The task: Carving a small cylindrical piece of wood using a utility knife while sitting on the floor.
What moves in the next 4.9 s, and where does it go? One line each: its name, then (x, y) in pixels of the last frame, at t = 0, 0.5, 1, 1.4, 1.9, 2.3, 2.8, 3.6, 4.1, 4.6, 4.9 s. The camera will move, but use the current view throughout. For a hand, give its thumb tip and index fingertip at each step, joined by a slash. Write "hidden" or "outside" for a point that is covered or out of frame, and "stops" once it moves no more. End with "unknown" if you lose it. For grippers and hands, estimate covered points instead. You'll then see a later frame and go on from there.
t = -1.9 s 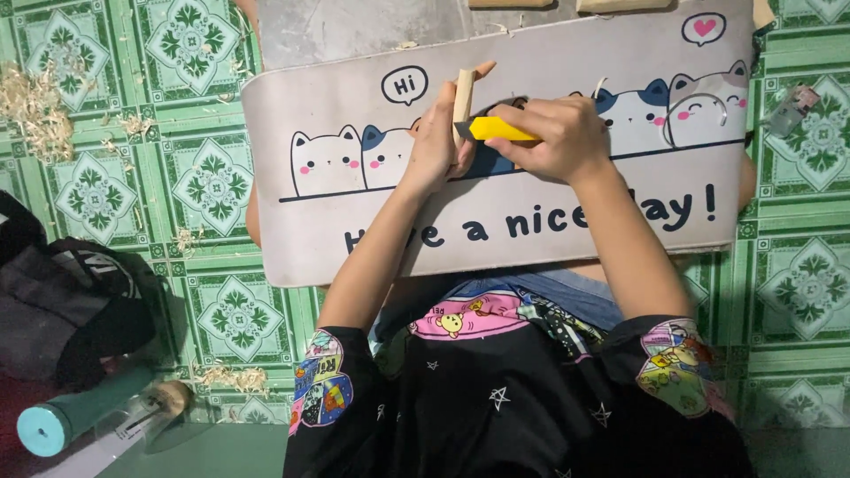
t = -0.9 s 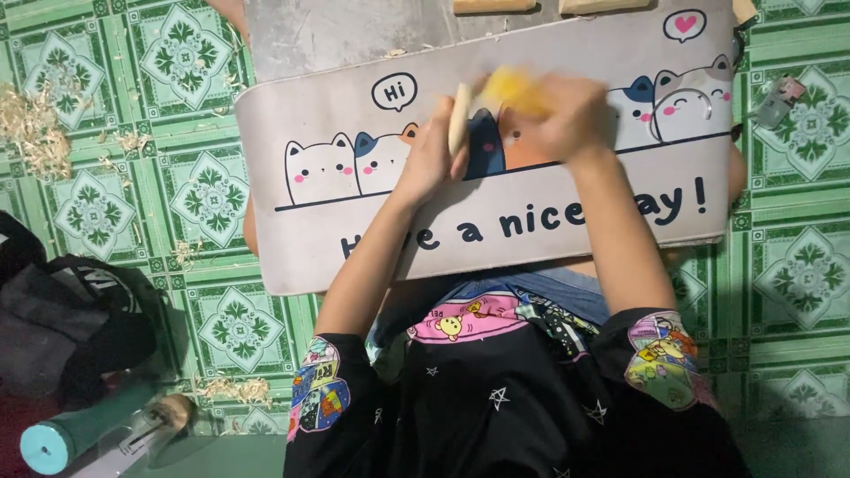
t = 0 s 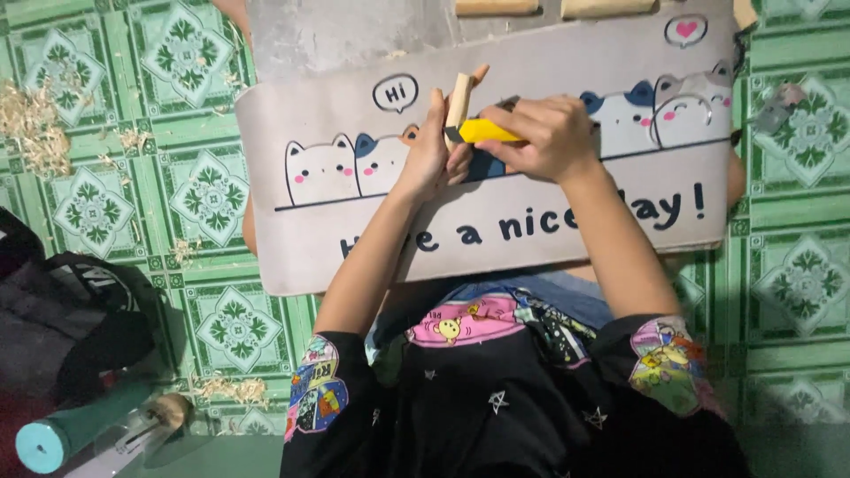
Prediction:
yellow utility knife: (486, 131) (533, 98) (489, 132) (492, 123) (497, 121) (646, 14) (493, 122) (568, 49) (506, 121) (510, 115) (511, 113)
small cylindrical wooden stick: (457, 110) (463, 119) (459, 106) (462, 105) (463, 106) (491, 141) (458, 106) (482, 136) (466, 112) stops
left hand: (436, 90)/(487, 80) (451, 94)/(486, 90) (439, 82)/(485, 105) (440, 69)/(470, 135) (442, 63)/(460, 146) (478, 141)/(492, 120) (439, 91)/(477, 80) (463, 111)/(486, 152) (454, 92)/(486, 60) (454, 92)/(488, 73) (458, 102)/(489, 97)
right hand: (476, 142)/(484, 114) (528, 108)/(532, 82) (476, 138)/(488, 116) (478, 131)/(488, 109) (484, 129)/(494, 104) (603, 36)/(610, 18) (478, 132)/(488, 108) (543, 72)/(566, 53) (493, 129)/(501, 103) (494, 126)/(506, 99) (515, 110)/(528, 84)

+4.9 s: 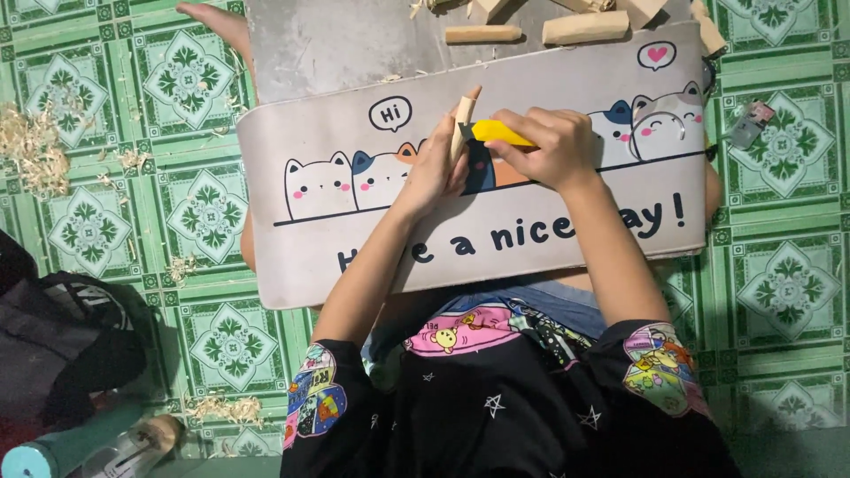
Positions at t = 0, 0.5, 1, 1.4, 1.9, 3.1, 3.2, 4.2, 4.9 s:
yellow utility knife: (498, 133) (535, 80) (489, 125) (492, 110) (493, 128) (493, 112) (525, 80) (480, 135) (571, 59)
left hand: (449, 124)/(477, 119) (451, 120)/(475, 97) (437, 113)/(459, 88) (438, 116)/(463, 91) (437, 114)/(459, 89) (439, 115)/(463, 88) (445, 120)/(469, 94) (420, 93)/(462, 155) (447, 125)/(472, 150)
right hand: (502, 130)/(514, 106) (524, 89)/(530, 65) (471, 131)/(481, 114) (480, 112)/(492, 100) (475, 132)/(485, 117) (476, 115)/(481, 97) (510, 88)/(515, 72) (465, 139)/(470, 119) (546, 67)/(554, 42)

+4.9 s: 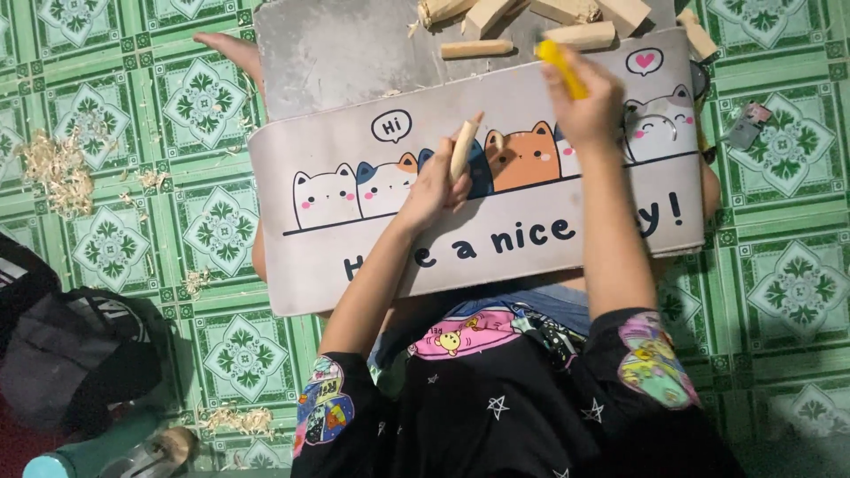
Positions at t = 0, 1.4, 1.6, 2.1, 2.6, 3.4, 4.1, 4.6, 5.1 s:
yellow utility knife: (562, 68) (541, 76) (490, 127) (484, 133) (492, 123) (739, 391) hidden hidden (602, 140)
small cylindrical wooden stick: (461, 151) (453, 145) (441, 128) (446, 131) (449, 134) (451, 138) (436, 132) (442, 134) (431, 135)
left hand: (445, 133)/(471, 157) (440, 126)/(468, 148) (421, 114)/(461, 118) (424, 117)/(457, 164) (428, 120)/(466, 115) (429, 119)/(470, 106) (423, 114)/(466, 112) (430, 118)/(466, 121) (418, 119)/(459, 107)
right hand: (538, 76)/(546, 53) (520, 84)/(529, 62) (476, 132)/(483, 110) (468, 139)/(472, 121) (474, 131)/(478, 112) (529, 258)/(548, 204) unknown

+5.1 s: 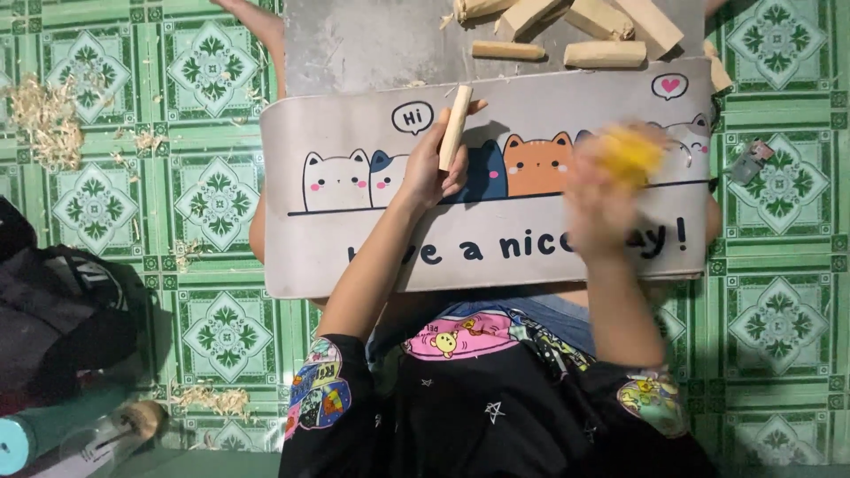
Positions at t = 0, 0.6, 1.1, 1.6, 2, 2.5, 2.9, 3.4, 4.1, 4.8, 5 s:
yellow utility knife: (630, 154) (475, 158) (478, 156) (486, 151) (495, 141) (501, 136) (492, 146) (532, 110) (500, 144) (496, 148) (492, 148)
small cylindrical wooden stick: (454, 127) (452, 122) (455, 120) (462, 122) (466, 124) (465, 126) (462, 122) (477, 131) (473, 126) (462, 128) (464, 126)
left hand: (444, 110)/(486, 103) (435, 116)/(462, 101) (435, 113)/(471, 105) (441, 113)/(475, 107) (448, 113)/(478, 107) (449, 112)/(477, 103) (440, 113)/(469, 107) (460, 139)/(487, 138) (448, 108)/(495, 150) (439, 125)/(467, 115) (442, 128)/(468, 114)
right hand: (616, 196)/(605, 176) (464, 167)/(468, 146) (469, 161)/(472, 142) (474, 156)/(479, 136) (482, 146)/(489, 127) (488, 141)/(495, 121) (478, 151)/(485, 133) (526, 117)/(534, 95) (486, 150)/(492, 129) (484, 155)/(491, 135) (480, 157)/(486, 135)

